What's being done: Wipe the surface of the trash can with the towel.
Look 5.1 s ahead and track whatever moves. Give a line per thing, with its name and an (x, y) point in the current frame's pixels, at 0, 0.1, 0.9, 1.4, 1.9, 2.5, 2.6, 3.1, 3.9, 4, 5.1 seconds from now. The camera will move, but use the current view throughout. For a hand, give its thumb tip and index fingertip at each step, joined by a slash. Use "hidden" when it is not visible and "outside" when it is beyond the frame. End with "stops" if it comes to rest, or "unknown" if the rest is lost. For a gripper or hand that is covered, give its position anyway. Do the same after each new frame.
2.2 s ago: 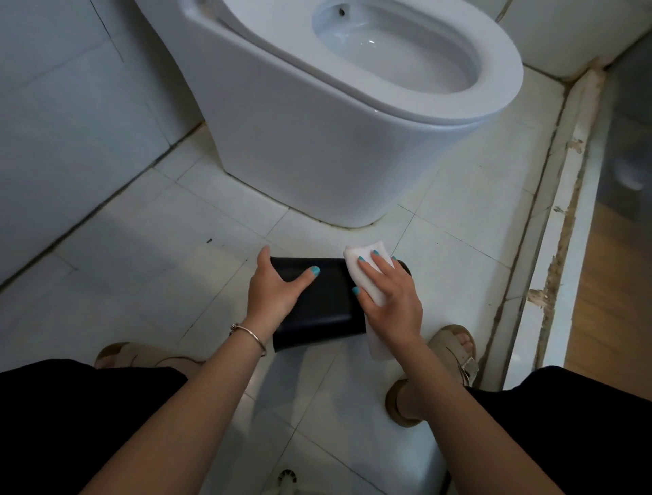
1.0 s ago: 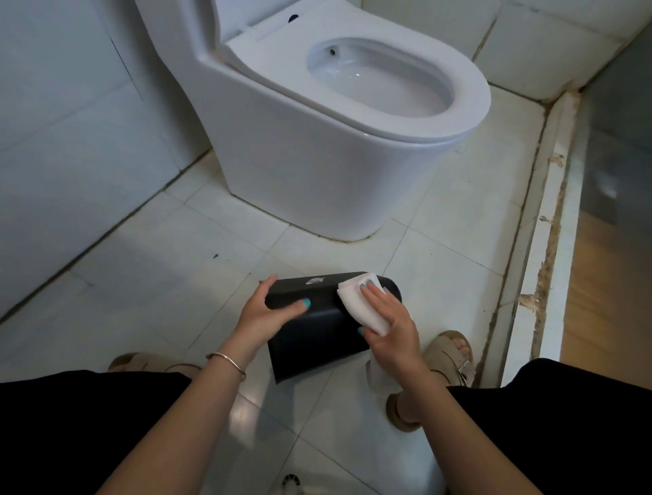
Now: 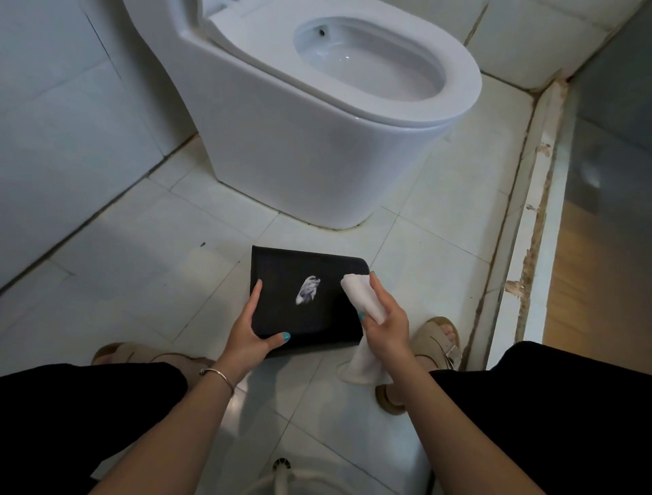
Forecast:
small white towel: (364, 306) (364, 306) (353, 273) (336, 278) (324, 277) (335, 283) (332, 284) (336, 278) (336, 286) (339, 285) (329, 287)
left hand: (288, 338)/(261, 281) (289, 342)/(260, 285) (304, 308)/(276, 263) (302, 316)/(262, 263) (303, 314)/(267, 268) (308, 317)/(267, 266) stops
right hand: (368, 315)/(371, 273) (367, 316)/(372, 273) (356, 272)/(362, 231) (330, 280)/(339, 257) (318, 285)/(324, 265) (323, 287)/(322, 263) (325, 289)/(321, 265) (336, 297)/(323, 265) (327, 298)/(334, 267) (330, 296)/(344, 265) (323, 298)/(332, 269)

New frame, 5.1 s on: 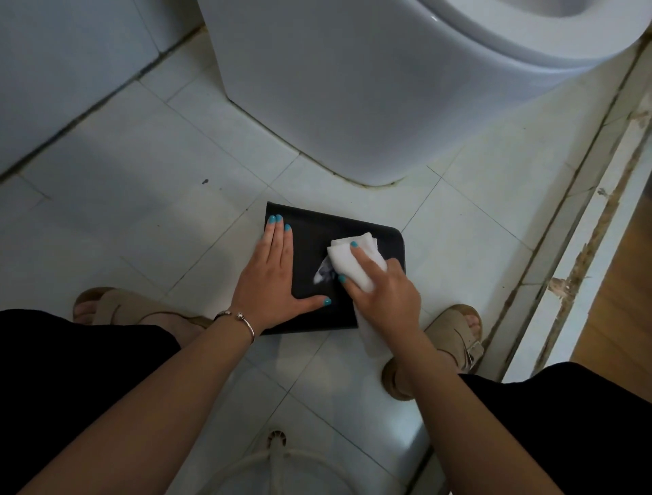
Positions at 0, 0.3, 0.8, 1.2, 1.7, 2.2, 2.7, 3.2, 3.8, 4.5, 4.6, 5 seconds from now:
small white towel: (354, 265) (357, 269) (368, 261) (359, 266) (362, 259) (361, 262) (371, 260) (360, 256) (358, 269) (375, 267) (368, 264) (370, 260)
left hand: (327, 296)/(284, 225) (328, 297)/(284, 227) (329, 296)/(290, 228) (331, 294)/(294, 229) (335, 290)/(298, 223) (335, 294)/(297, 225) (335, 314)/(305, 232) (337, 310)/(305, 231) (338, 310)/(303, 232) (329, 314)/(282, 241) stops
right hand: (344, 278)/(360, 243) (345, 279)/(362, 244) (354, 264)/(375, 238) (343, 274)/(361, 241) (355, 272)/(365, 239) (349, 274)/(362, 238) (367, 274)/(374, 240) (348, 262)/(366, 231) (356, 287)/(360, 251) (363, 270)/(381, 242) (349, 266)/(373, 240) (361, 266)/(376, 238)

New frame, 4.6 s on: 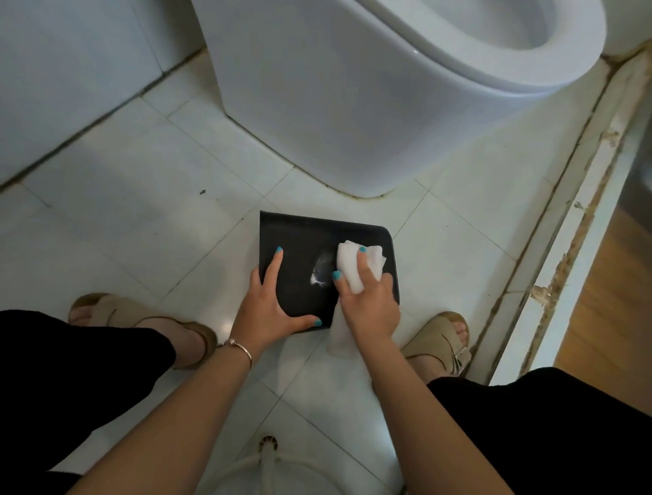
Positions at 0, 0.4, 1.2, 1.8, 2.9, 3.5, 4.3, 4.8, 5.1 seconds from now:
small white towel: (358, 270) (360, 267) (383, 274) (382, 288) (363, 279) (372, 262) (377, 251) (370, 242) (324, 239)
left hand: (320, 319)/(278, 247) (318, 322)/(279, 252) (318, 321)/(279, 250) (315, 323)/(279, 250) (313, 323)/(277, 249) (313, 322)/(274, 247) (314, 324)/(268, 248) stops
right hand: (340, 272)/(363, 248) (352, 272)/(366, 246) (372, 281)/(389, 255) (373, 297)/(387, 269) (348, 285)/(366, 259) (361, 262)/(379, 240) (362, 255)/(381, 230) (359, 240)/(380, 220) (316, 246)/(326, 216)

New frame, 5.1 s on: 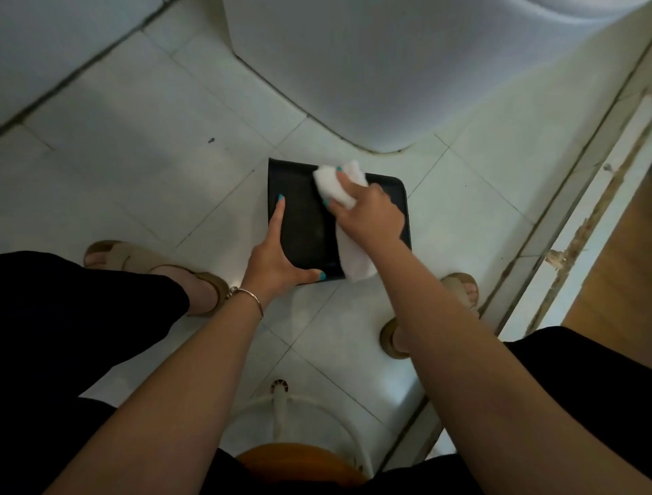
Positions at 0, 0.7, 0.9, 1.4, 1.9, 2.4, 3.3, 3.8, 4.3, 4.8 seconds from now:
small white towel: (339, 191) (380, 194) (364, 197) (382, 212) (385, 231) (364, 240) (381, 248) (337, 249) (315, 255) (321, 260)
left hand: (325, 272)/(279, 196) (326, 273)/(280, 196) (327, 273)/(280, 196) (325, 276)/(282, 196) (324, 275)/(280, 194) (324, 274)/(280, 193) (310, 280)/(274, 207) (302, 282)/(273, 208) (306, 282)/(276, 207) (300, 278)/(273, 206)
right hand: (331, 197)/(343, 167) (371, 195)/(386, 171) (349, 197)/(372, 174) (370, 219)/(388, 194) (373, 237)/(388, 210) (355, 252)/(365, 221) (371, 255)/(385, 227) (333, 264)/(341, 231) (306, 269)/(318, 233) (309, 273)/(326, 240)

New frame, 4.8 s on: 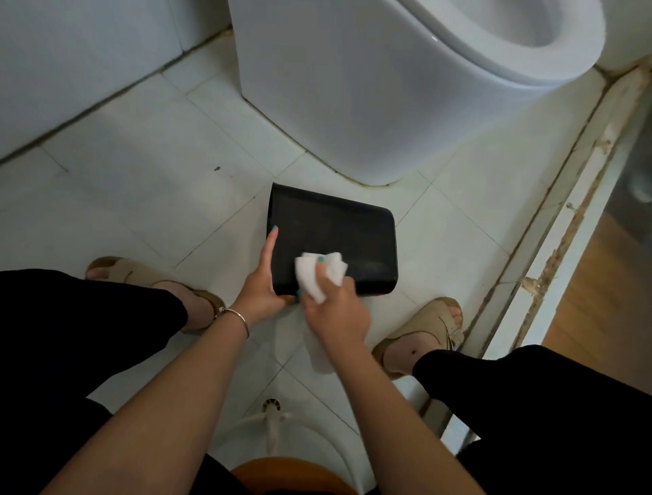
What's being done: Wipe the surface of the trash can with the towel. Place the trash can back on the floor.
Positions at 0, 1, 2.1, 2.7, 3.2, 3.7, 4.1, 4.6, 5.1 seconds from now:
black trash can: (331, 243) (329, 243) (331, 241) (332, 235) (309, 224) stops
small white towel: (318, 278) (367, 262) (317, 260) (377, 257) (380, 234) (425, 215) (405, 230) (454, 217) (535, 200)
left hand: (297, 294)/(275, 226) (295, 297)/(275, 224) (299, 293)/(272, 224) (293, 286)/(277, 207) (346, 220)/(336, 157) (415, 200)/(435, 155) (427, 192)/(435, 176) (483, 146)/(494, 129) (628, 19)/outside
right hand: (306, 289)/(322, 258) (359, 268)/(371, 243) (313, 277)/(320, 244) (370, 259)/(387, 232) (360, 238)/(418, 195) (391, 222)/(457, 173) (418, 223)/(467, 181) (491, 215)/(572, 132) (629, 154)/outside

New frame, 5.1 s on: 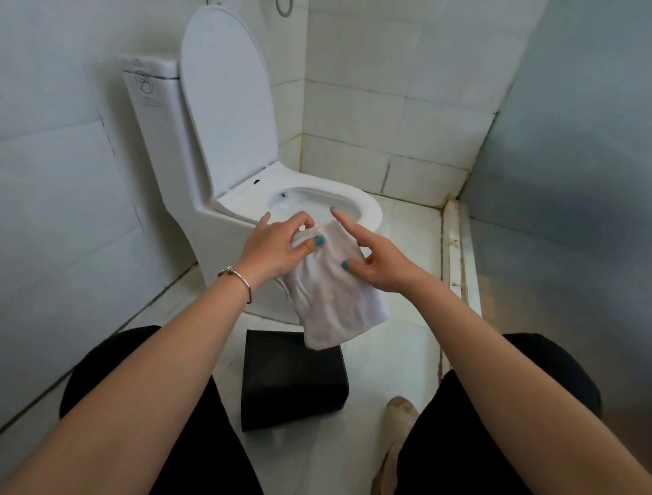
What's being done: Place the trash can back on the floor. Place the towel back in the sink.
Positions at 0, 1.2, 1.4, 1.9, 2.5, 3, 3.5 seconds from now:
small white towel: (332, 287) (332, 172) (335, 129) outside outside outside outside
left hand: (320, 234)/(305, 232) (298, 157)/(304, 137) (302, 111)/(302, 84) outside outside outside unknown
right hand: (347, 263)/(333, 211) (354, 162)/(347, 130) (362, 126)/(356, 95) outside outside outside outside

